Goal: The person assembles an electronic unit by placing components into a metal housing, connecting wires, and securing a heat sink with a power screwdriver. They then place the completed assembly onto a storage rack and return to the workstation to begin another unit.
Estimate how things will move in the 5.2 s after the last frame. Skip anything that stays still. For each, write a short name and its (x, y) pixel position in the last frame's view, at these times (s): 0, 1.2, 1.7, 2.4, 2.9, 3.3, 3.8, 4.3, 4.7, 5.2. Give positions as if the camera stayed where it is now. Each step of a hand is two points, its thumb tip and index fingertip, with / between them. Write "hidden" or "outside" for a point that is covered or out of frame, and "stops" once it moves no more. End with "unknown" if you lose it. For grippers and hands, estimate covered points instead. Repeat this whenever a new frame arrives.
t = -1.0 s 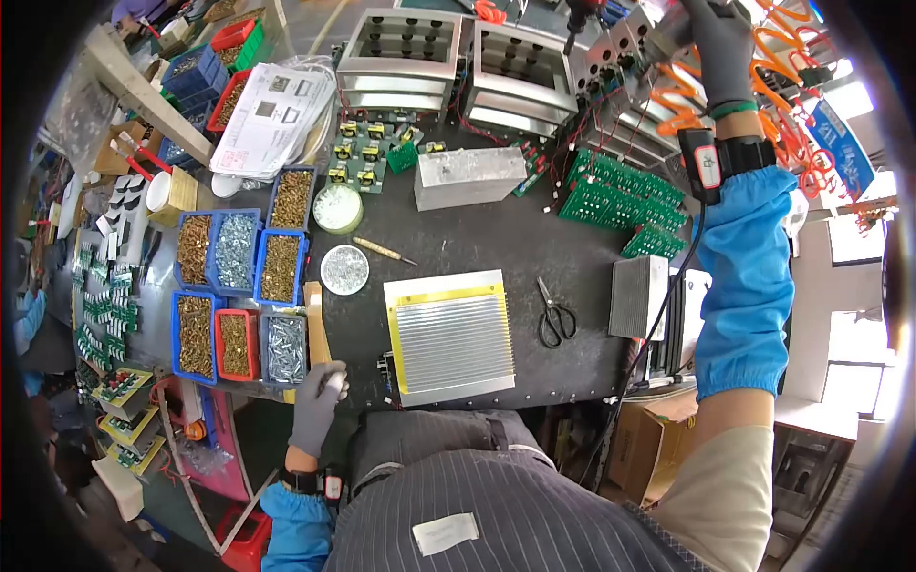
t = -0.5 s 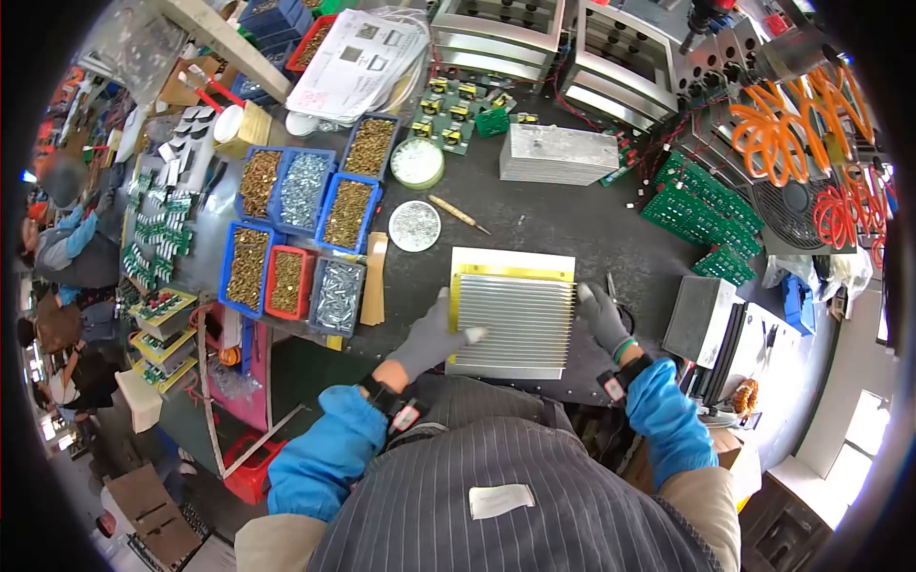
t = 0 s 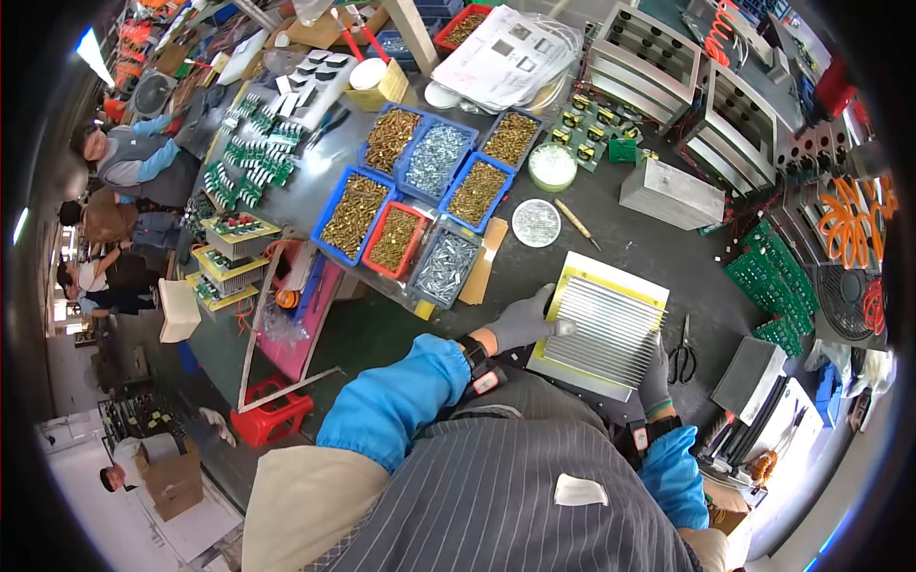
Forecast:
metal housing with heat sink and circuit board: (601, 326) (603, 316) (600, 312) stops
tan insulating strip: (484, 260) (484, 260) (484, 260) (484, 268) (485, 273) (491, 269) (605, 352) (578, 388) (578, 382) (584, 373)
left hand: (572, 328)/(551, 285) (557, 300)/(546, 281) (554, 308)/(553, 280) (507, 241)/(499, 224) (507, 247)/(495, 224) (508, 255)/(496, 227) (600, 364)/(619, 328) (558, 382)/(569, 368) (550, 370)/(559, 367) (559, 357)/(563, 352)
right hand: (647, 340)/(641, 327) (626, 316)/(634, 286) (635, 356)/(655, 336) (655, 353)/(667, 335) (658, 369)/(667, 353) (657, 364)/(665, 348) (623, 369)/(612, 357) (617, 402)/(611, 396) (614, 403)/(615, 392) (606, 401)/(613, 384)

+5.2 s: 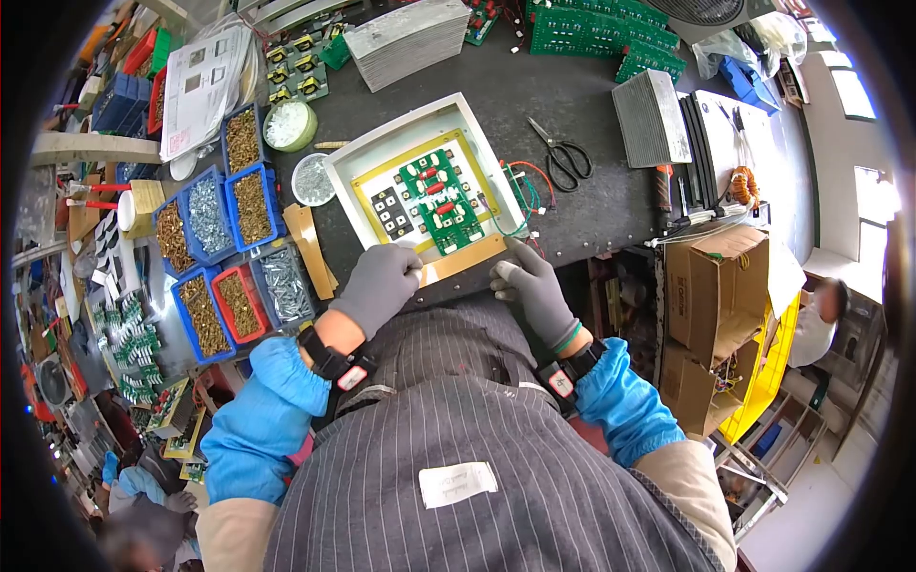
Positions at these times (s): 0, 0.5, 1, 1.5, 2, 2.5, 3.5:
tan insulating strip: (459, 260) (458, 258) (457, 259) (453, 254) (453, 253) (434, 257) (438, 259)
left hand: (415, 272)/(417, 263) (411, 263)/(411, 263) (414, 269)/(414, 267) (418, 260)/(418, 246) (415, 255)/(416, 241) (405, 249)/(408, 245) (413, 256)/(414, 248)
right hand: (503, 267)/(500, 243) (496, 263)/(494, 241) (486, 265)/(493, 226) (482, 262)/(490, 231) (480, 265)/(500, 238) (471, 290)/(452, 258) (486, 284)/(478, 244)

